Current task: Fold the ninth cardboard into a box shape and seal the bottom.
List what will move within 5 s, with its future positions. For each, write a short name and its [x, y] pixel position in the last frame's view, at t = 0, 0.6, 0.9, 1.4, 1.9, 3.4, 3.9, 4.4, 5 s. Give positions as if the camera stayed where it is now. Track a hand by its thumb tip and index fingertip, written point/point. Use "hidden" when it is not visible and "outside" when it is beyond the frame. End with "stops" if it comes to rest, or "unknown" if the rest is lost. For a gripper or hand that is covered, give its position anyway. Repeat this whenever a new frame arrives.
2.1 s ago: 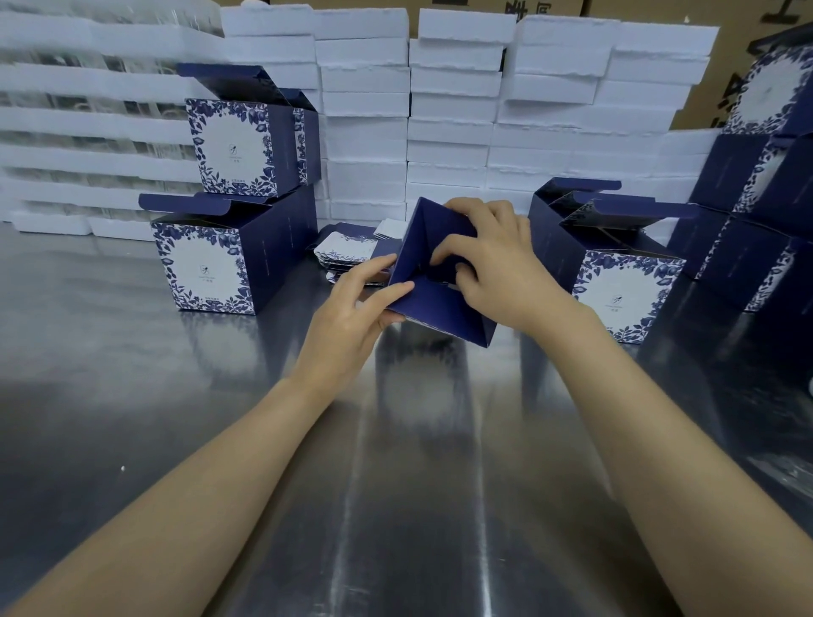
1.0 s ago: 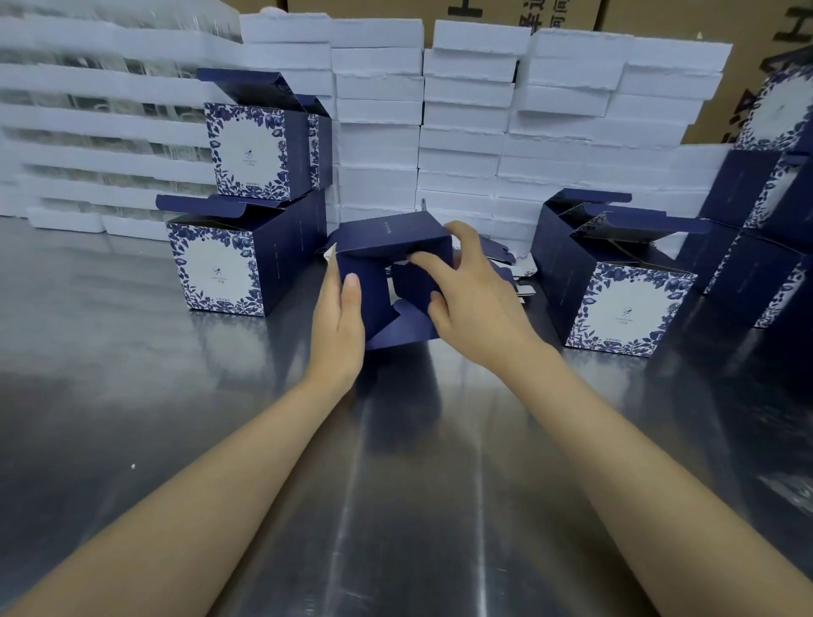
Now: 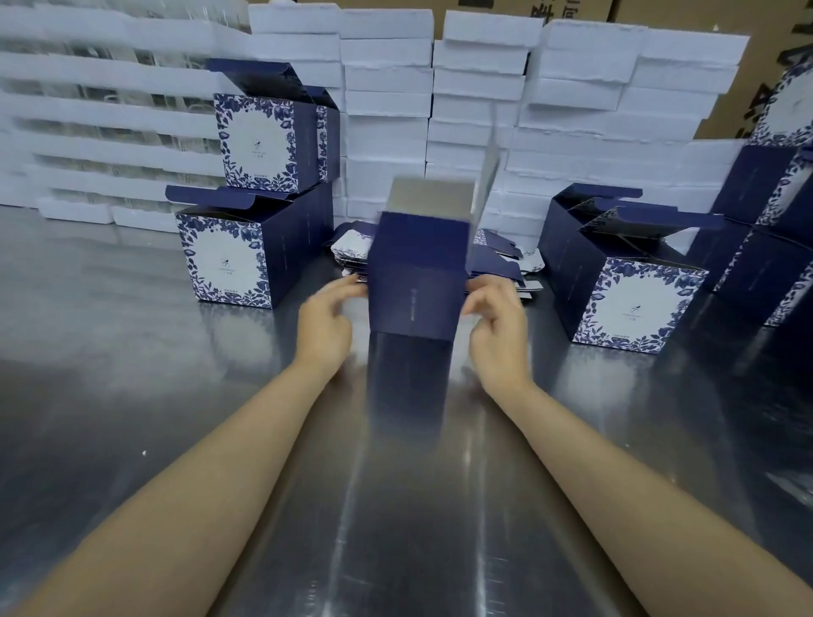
navy floral cardboard box: [419, 270] [436, 281] [425, 281] [424, 268] [424, 264] hidden hidden [511, 297] [474, 267]
left hand: [327, 325]/[360, 279] [353, 265]/[363, 294] [393, 288]/[347, 255] [407, 308]/[375, 265] [366, 268]/[369, 258] unknown
right hand: [490, 332]/[462, 309] [505, 311]/[513, 285] [461, 283]/[465, 269] [434, 327]/[460, 283] [504, 268]/[503, 261] unknown

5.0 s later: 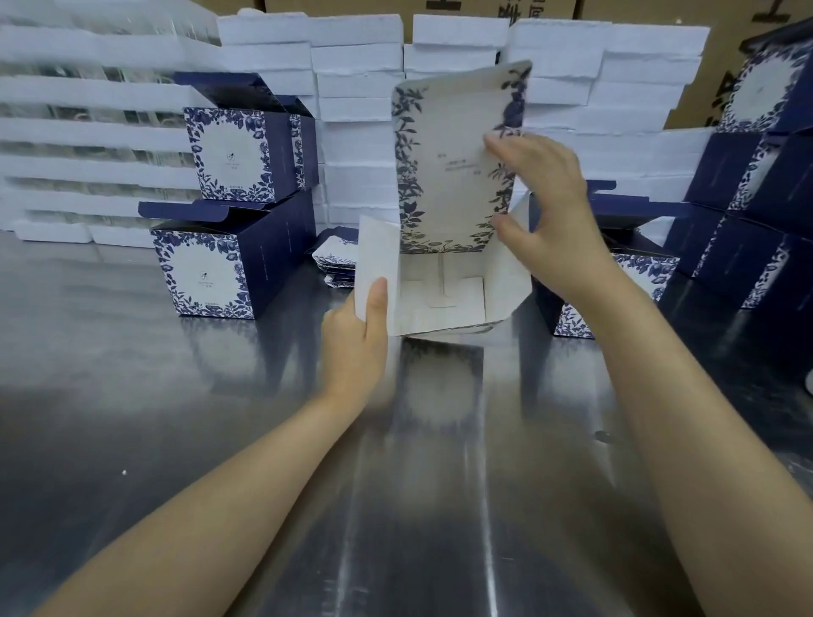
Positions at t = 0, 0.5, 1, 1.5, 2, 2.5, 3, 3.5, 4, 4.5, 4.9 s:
navy floral cardboard box: [445, 267] [442, 286] [446, 295] [446, 324] [443, 338] [429, 323] [428, 317] [427, 318] [420, 329] [413, 344] [421, 349]
left hand: [377, 282]/[374, 326] [357, 269]/[348, 318] [351, 270]/[358, 310] [362, 265]/[357, 244] [385, 246]/[405, 309] [374, 257]/[364, 269] [378, 227]/[357, 265] [384, 287]/[361, 287] [374, 223]/[368, 252] [401, 246]/[394, 243] [406, 262]/[405, 261]
right hand: [501, 217]/[489, 143] [490, 218]/[470, 175] [526, 227]/[475, 186] [535, 211]/[492, 205] [487, 291]/[441, 231] [469, 273]/[439, 237] [472, 245]/[454, 229] [474, 280]/[491, 288] [447, 231]/[446, 248] [438, 243]/[441, 252] [431, 269]/[427, 267]

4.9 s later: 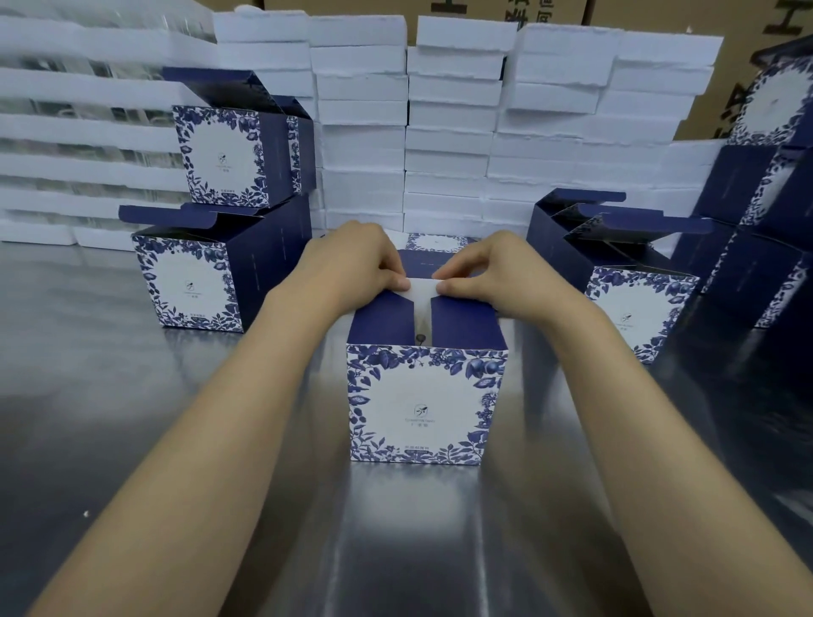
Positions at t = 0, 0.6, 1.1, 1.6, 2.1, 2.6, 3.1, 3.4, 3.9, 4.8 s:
navy floral cardboard box: [423, 371] [423, 377] [430, 375] [411, 368] [433, 351] [430, 345] [433, 333] [420, 332] [431, 328] [457, 328]
left hand: [408, 277]/[407, 276] [417, 282]/[424, 287] [410, 265]/[408, 272] [398, 264]/[381, 275] [378, 270]/[381, 257] [413, 302]/[401, 269] [428, 249]/[446, 246] [410, 217]/[408, 234] [428, 219]/[435, 224] [429, 277]/[432, 276]
right hand: [435, 285]/[431, 283] [427, 279]/[426, 292] [445, 269]/[459, 278] [448, 265]/[476, 288] [477, 269]/[474, 254] [455, 311]/[433, 281] [461, 264]/[452, 253] [453, 224]/[450, 231] [445, 226]/[444, 238] [494, 265]/[490, 258]

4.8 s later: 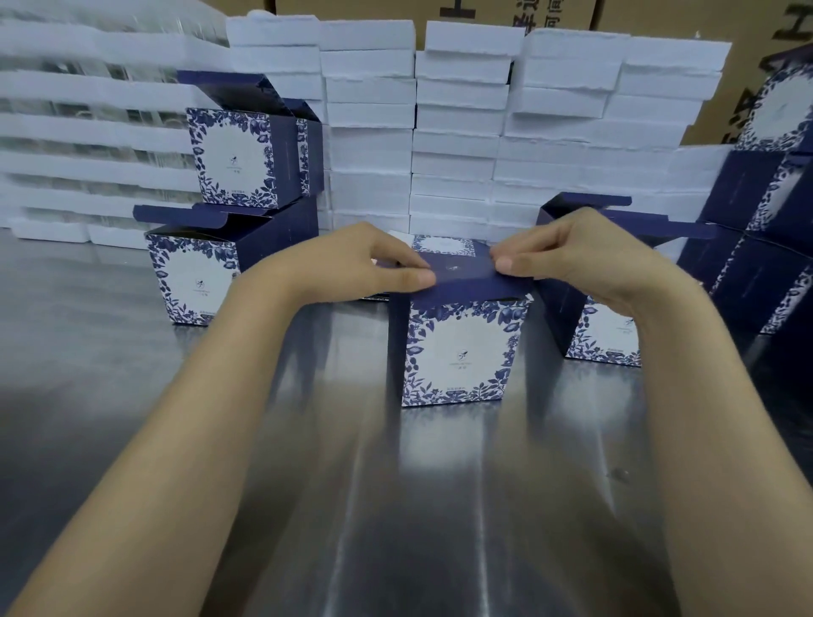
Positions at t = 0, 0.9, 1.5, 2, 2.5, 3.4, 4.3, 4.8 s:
navy floral cardboard box: [460, 328] [390, 326] [392, 325] [404, 329] [406, 326] [394, 336] [399, 356] [402, 357]
left hand: [433, 278]/[436, 277] [407, 267]/[370, 245] [414, 271]/[389, 269] [420, 264]/[390, 252] [386, 247]/[348, 237] [413, 265]/[388, 254] [405, 261]/[390, 291] [422, 269]/[409, 295]
right hand: [498, 267]/[494, 261] [424, 291]/[411, 264] [440, 279]/[439, 277] [470, 265]/[470, 279] [456, 274]/[459, 273] [436, 285]/[434, 290] [446, 301]/[454, 307] [431, 268]/[454, 274]

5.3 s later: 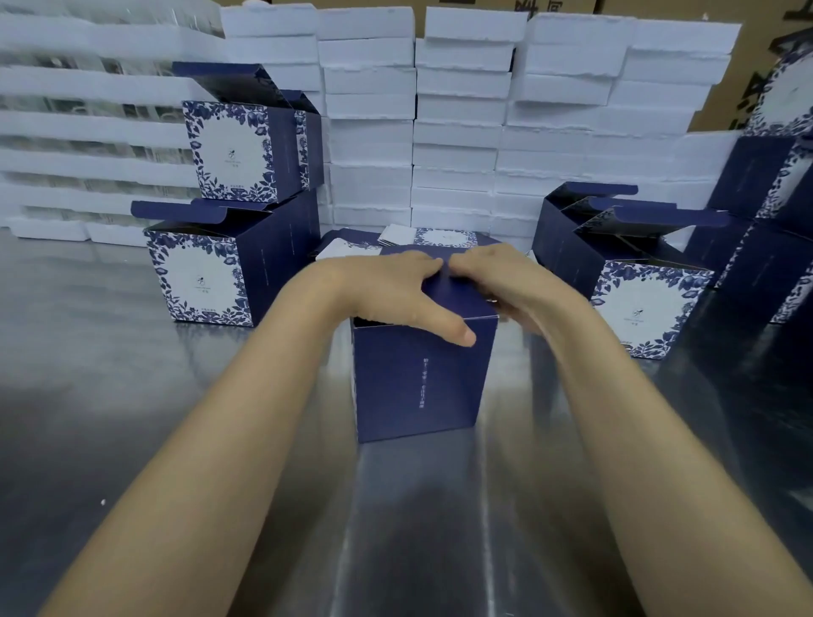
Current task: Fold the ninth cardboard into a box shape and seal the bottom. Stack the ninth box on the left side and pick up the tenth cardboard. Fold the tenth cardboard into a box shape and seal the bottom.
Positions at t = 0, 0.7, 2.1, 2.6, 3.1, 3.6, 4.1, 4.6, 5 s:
navy floral cardboard box: [422, 350] [364, 300] [203, 167] [182, 161] stops
navy floral cardboard box blank: [434, 239] [434, 239] [434, 239] [434, 239] [434, 239] [434, 239] [434, 239] [414, 247] [448, 126]
left hand: [475, 336]/[453, 290] [343, 265]/[365, 261] [245, 190]/[156, 128] [243, 220]/[166, 180] [399, 332]/[401, 305] [421, 349]/[422, 340] [418, 351]/[424, 345] [417, 349]/[423, 345] [396, 309]/[379, 290]
right hand: [444, 271]/[459, 275] [411, 363]/[402, 310] [396, 372]/[368, 368] [396, 370]/[371, 367] [434, 339]/[425, 338] [444, 314]/[452, 286] [452, 309]/[464, 275] [454, 301]/[464, 269] [541, 168]/[530, 152]

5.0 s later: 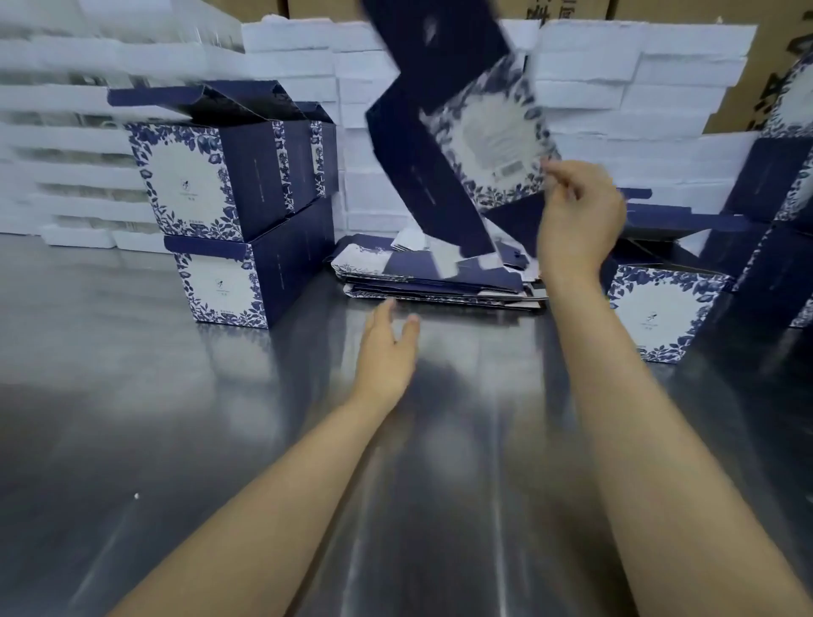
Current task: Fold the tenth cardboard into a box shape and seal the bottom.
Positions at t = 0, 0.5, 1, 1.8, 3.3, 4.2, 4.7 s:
navy floral cardboard box blank: [464, 140] [455, 261] [437, 348] [422, 369] [416, 288] [403, 288] [435, 284]
left hand: [411, 313]/[394, 295] [392, 315]/[407, 307] [387, 324]/[404, 329] [396, 343]/[365, 320] [369, 302]/[383, 330] [335, 292]/[357, 297] [381, 298]/[382, 310]
right hand: [554, 175]/[543, 160] [534, 219]/[532, 171] [423, 340]/[425, 320] [452, 348]/[472, 316] [468, 323]/[477, 292] [479, 349]/[448, 291] [475, 312]/[493, 264]

